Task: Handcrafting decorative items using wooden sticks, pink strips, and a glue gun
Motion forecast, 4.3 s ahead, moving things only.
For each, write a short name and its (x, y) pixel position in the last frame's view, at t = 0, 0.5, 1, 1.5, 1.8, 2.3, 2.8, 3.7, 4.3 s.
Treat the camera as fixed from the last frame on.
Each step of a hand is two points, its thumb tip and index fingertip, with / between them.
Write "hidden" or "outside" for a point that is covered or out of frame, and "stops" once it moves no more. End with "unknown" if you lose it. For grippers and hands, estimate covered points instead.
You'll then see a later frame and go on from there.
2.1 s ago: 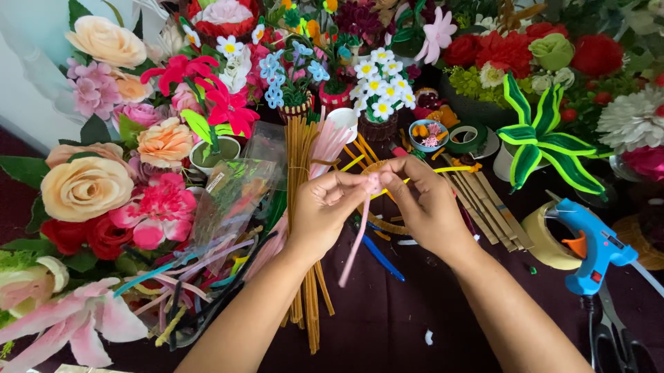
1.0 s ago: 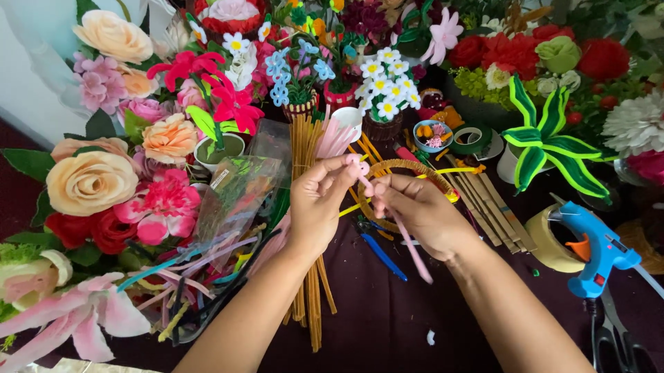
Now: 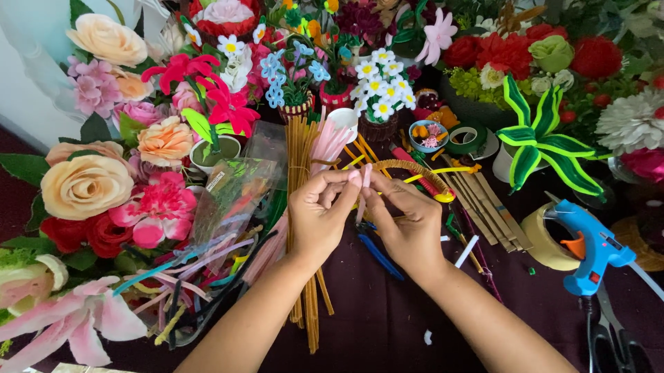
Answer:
left hand: (362, 180)/(361, 173) (367, 177)/(365, 171) (368, 176)/(366, 169) (376, 186)/(376, 179) (368, 179)/(368, 169) (360, 174)/(358, 163) (360, 176)/(359, 161) (357, 172)/(359, 162) (363, 180)/(363, 170)
right hand: (362, 193)/(362, 171) (385, 180)/(382, 171) (374, 184)/(372, 186) (381, 169)/(374, 174) (382, 169)/(383, 166) (368, 186)/(367, 182) (389, 187)/(364, 179) (380, 174)/(366, 182) (361, 186)/(358, 193)

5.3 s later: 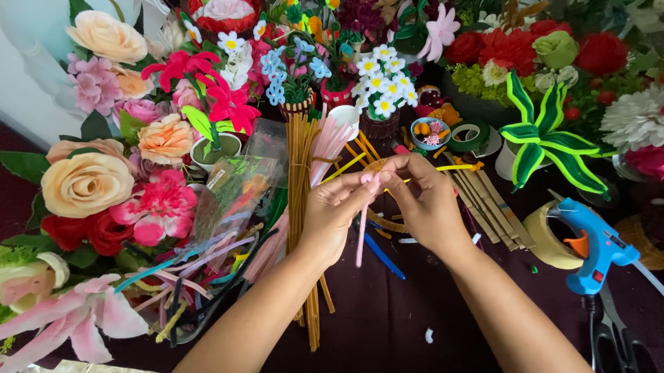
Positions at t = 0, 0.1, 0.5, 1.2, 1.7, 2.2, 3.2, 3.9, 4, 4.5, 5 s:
pink pipe cleaner with looped end: (371, 183) (370, 182) (371, 182) (370, 203) (373, 211) (372, 187) (368, 178) (367, 179) (367, 178) (369, 178) (355, 163)
left hand: (379, 184)/(378, 168) (378, 185)/(374, 166) (379, 184)/(377, 166) (373, 203)/(377, 197) (380, 214)/(379, 206) (371, 193)/(373, 184) (365, 178)/(366, 166) (368, 177)/(372, 169) (366, 177)/(369, 169) (368, 177)/(370, 169) (351, 172)/(351, 166)
right hand: (381, 169)/(379, 176) (383, 170)/(381, 175) (385, 170)/(377, 163) (391, 198)/(383, 199) (386, 207)/(377, 201) (382, 180)/(373, 186) (363, 192)/(366, 179) (378, 180)/(371, 172) (376, 182)/(370, 175) (370, 189)/(382, 170) (374, 175)/(390, 170)

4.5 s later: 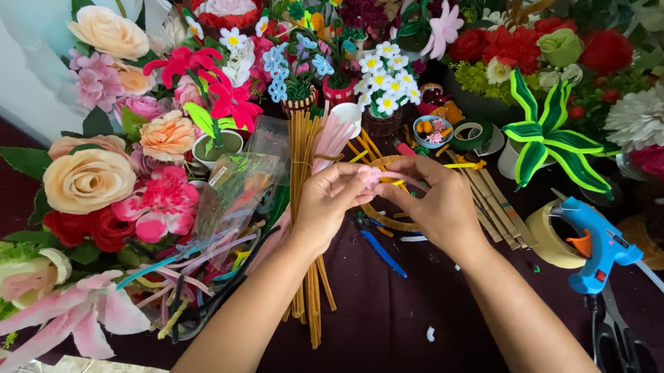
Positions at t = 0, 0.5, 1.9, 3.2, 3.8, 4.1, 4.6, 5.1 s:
pink pipe cleaner with looped end: (371, 177) (357, 162) (369, 174) (379, 205) (374, 185) (377, 177) (362, 172) (372, 183)
left hand: (371, 175)/(373, 168) (354, 171)/(354, 165) (373, 177)/(372, 168) (380, 213)/(377, 173) (376, 188)/(374, 180) (377, 179)/(380, 171) (359, 173)/(360, 158) (376, 185)/(379, 169)
right hand: (373, 188)/(385, 169) (377, 174)/(393, 169) (395, 166)/(397, 163) (385, 197)/(371, 194) (380, 181)/(374, 182) (383, 170)/(378, 167) (394, 205)/(389, 206) (387, 183)/(381, 182)

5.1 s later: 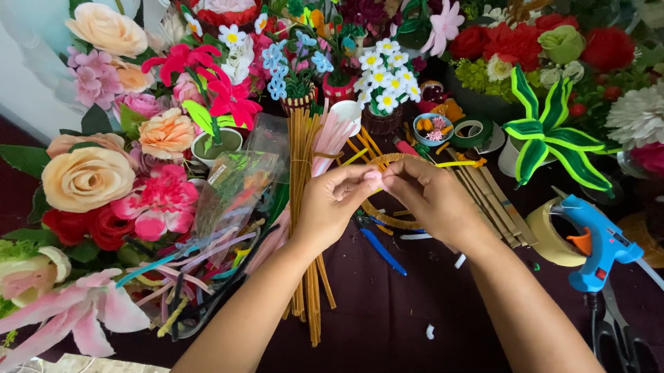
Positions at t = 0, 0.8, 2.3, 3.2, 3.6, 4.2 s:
left hand: (376, 183)/(379, 166) (353, 169)/(358, 162) (384, 186)/(380, 176) (373, 173)/(371, 165) (365, 169)/(363, 159) (374, 178)/(374, 161)
right hand: (387, 180)/(381, 180) (378, 181)/(371, 158) (382, 171)/(379, 173) (373, 174)/(371, 176) (375, 174)/(370, 173) (382, 165)/(378, 169)

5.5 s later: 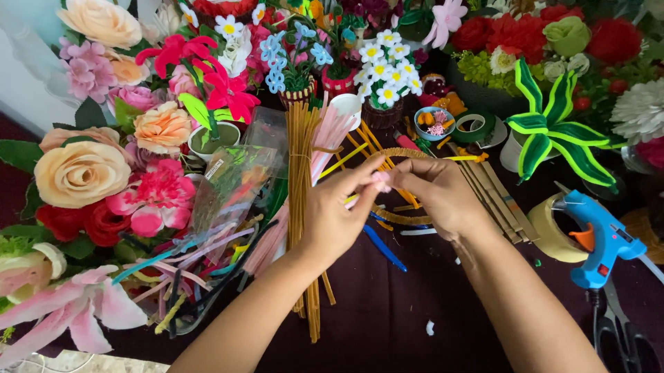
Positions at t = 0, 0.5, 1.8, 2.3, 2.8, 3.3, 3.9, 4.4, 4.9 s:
pink pipe cleaner with looped end: (381, 182) (371, 169) (365, 167) (367, 169) (375, 173) (370, 168) stops
left hand: (378, 183)/(382, 150) (373, 171)/(377, 154) (364, 166)/(372, 155) (367, 165)/(374, 161) (367, 170)/(380, 167) (369, 169)/(373, 159) (369, 168)/(373, 160) (375, 170)/(374, 160) (376, 179)/(374, 165)
right hand: (388, 175)/(385, 181) (381, 158)/(374, 161) (376, 169)/(371, 168) (377, 171)/(374, 170) (386, 166)/(385, 163) (381, 159)/(379, 160) (382, 163)/(379, 171) (379, 162)/(379, 166) (379, 163)/(379, 153)

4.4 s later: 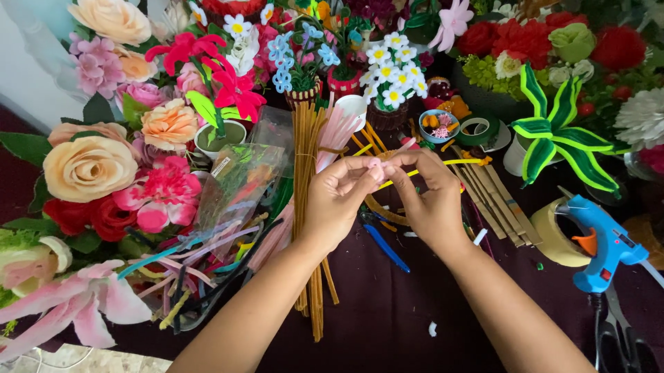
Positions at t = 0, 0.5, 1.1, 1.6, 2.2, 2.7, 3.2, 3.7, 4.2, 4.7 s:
right hand: (386, 164)/(386, 167) (386, 164)/(387, 154) (383, 167)/(380, 163) (387, 169)/(385, 171) (385, 166)/(381, 164) (381, 169)/(379, 165) (378, 169)/(376, 167) (384, 164)/(380, 158) (391, 171)/(396, 161) (374, 173)/(381, 162)

